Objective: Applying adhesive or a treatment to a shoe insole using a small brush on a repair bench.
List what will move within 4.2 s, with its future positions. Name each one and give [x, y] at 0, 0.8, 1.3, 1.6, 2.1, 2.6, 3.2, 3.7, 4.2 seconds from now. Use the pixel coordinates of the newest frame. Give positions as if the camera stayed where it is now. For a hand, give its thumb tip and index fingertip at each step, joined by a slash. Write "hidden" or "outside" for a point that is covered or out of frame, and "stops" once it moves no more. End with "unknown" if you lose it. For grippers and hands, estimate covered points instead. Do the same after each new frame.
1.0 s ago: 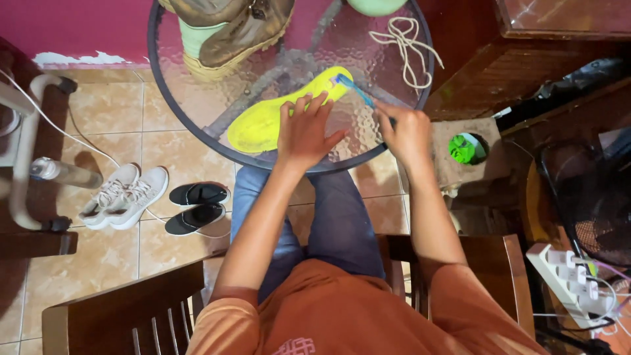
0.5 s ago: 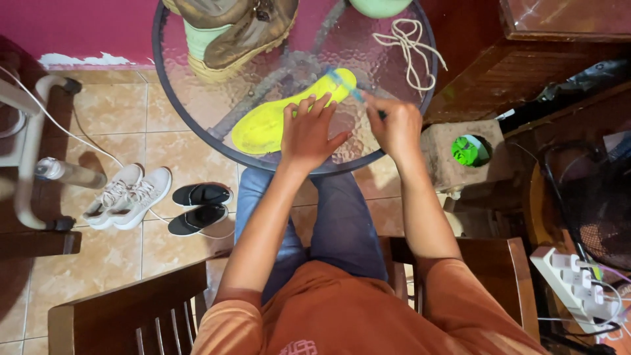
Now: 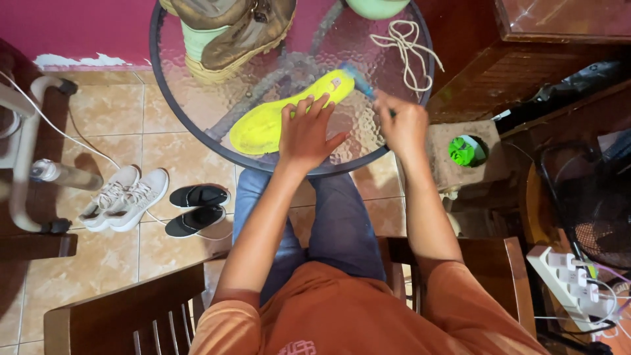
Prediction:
yellow shoe insole: [290, 113] [291, 111] [290, 111] [289, 112] [292, 112] [303, 104] [305, 104] [301, 103] [307, 105]
blue toothbrush: [372, 94] [368, 106] [377, 104] [392, 99] [339, 117] [341, 107] [390, 105] [351, 130] [376, 114]
left hand: [348, 135]/[332, 106] [343, 137]/[332, 104] [338, 135]/[327, 109] [333, 131]/[326, 111] [331, 136]/[322, 115] [321, 131]/[311, 125] [313, 129]/[305, 116] [303, 116]/[298, 117] [304, 142]/[293, 120]
right hand: [376, 102]/[374, 95] [375, 121]/[376, 123] [385, 121]/[382, 116] [399, 121]/[395, 113] [354, 135]/[352, 136] [351, 128]/[350, 131] [398, 123]/[395, 109] [361, 149]/[357, 140] [385, 136]/[380, 123]

